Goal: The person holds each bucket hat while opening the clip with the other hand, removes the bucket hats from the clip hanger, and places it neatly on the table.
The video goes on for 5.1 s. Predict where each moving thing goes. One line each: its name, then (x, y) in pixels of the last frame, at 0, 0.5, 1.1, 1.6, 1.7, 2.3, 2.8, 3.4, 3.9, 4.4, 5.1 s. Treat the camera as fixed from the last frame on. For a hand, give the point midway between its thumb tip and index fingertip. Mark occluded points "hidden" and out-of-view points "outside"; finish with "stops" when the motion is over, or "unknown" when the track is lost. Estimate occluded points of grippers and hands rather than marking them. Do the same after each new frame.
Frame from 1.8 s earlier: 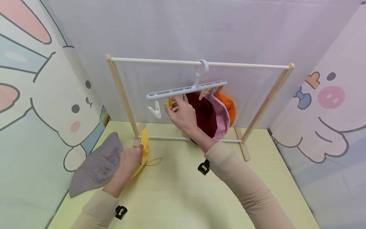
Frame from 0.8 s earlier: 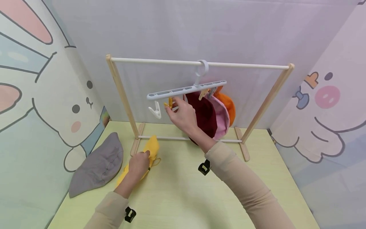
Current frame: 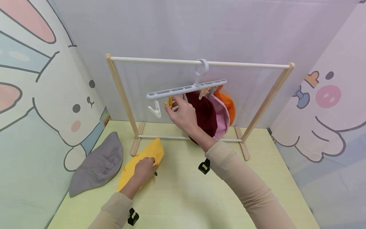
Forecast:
left hand: (155, 169) (158, 170) (157, 172) (157, 173) (157, 173) (158, 173) (157, 174) (159, 170) (163, 168) (163, 165) (161, 159)
right hand: (166, 104) (166, 103) (166, 103) (166, 104) (166, 104) (166, 103) (166, 101) (165, 100) (167, 101) (173, 103) (182, 110)

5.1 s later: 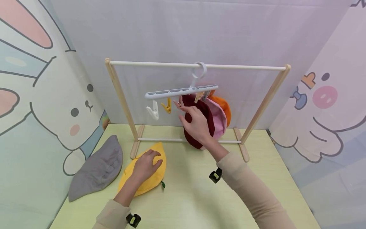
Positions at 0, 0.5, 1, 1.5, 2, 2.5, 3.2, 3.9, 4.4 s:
maroon bucket hat: (200, 118) (200, 118) (200, 118) (200, 118) (200, 118) (197, 121) (198, 124) (199, 128) (195, 134)
left hand: (160, 161) (162, 157) (166, 150) (172, 143) (178, 137) (186, 133) (193, 130) (198, 123) (199, 113)
right hand: (180, 112) (190, 113) (201, 111) (209, 114) (209, 117) (208, 120) (210, 122) (209, 127) (208, 132)

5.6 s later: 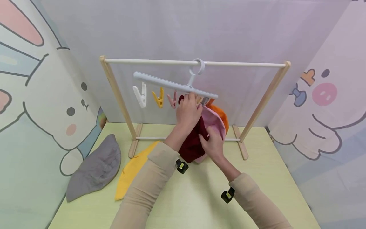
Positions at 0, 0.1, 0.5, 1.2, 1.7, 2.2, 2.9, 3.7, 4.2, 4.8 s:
maroon bucket hat: (193, 141) (193, 141) (193, 140) (192, 142) (193, 142) (192, 142) (192, 142) (194, 144) (194, 147) (191, 155)
right hand: (203, 136) (203, 137) (202, 137) (199, 139) (199, 141) (200, 140) (201, 138) (203, 137) (202, 140) (198, 147)

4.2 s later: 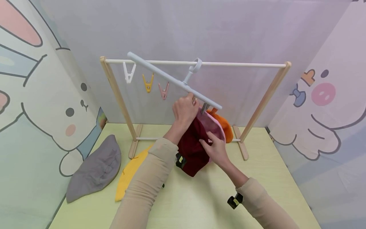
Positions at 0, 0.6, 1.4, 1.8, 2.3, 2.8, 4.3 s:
maroon bucket hat: (194, 148) (191, 156) (189, 165) (189, 167) (189, 170) (186, 173) (185, 176)
left hand: (194, 100) (195, 101) (198, 102) (198, 102) (199, 103) (200, 103) (203, 103)
right hand: (201, 141) (198, 148) (193, 154) (193, 154) (194, 154) (195, 157) (200, 161)

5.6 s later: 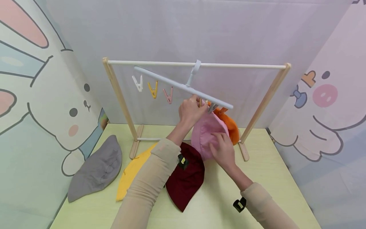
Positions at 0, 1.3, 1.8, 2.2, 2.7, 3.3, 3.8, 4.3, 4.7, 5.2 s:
pink bucket hat: (209, 135) (210, 136) (210, 137) (212, 138) (219, 140) (222, 142) (221, 144) (217, 145) (216, 147) (213, 149)
right hand: (212, 139) (226, 130) (226, 130) (229, 129) (235, 128) (237, 130) (235, 132) (230, 135) (229, 136) (226, 138)

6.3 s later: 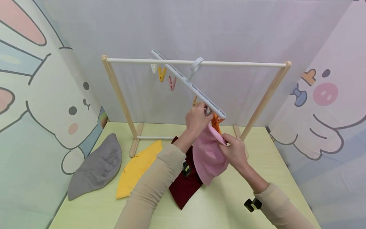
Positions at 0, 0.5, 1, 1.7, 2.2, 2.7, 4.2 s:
pink bucket hat: (209, 153) (209, 154) (211, 156) (213, 160) (218, 164) (222, 165) (224, 164)
pale blue clip hanger: (188, 85) (188, 85) (189, 85) (185, 86) (181, 86) (178, 87) (176, 87)
left hand: (210, 112) (210, 112) (210, 111) (209, 109) (207, 107) (206, 107) (208, 103)
right hand: (220, 142) (221, 143) (221, 143) (220, 144) (226, 144) (231, 145) (236, 144)

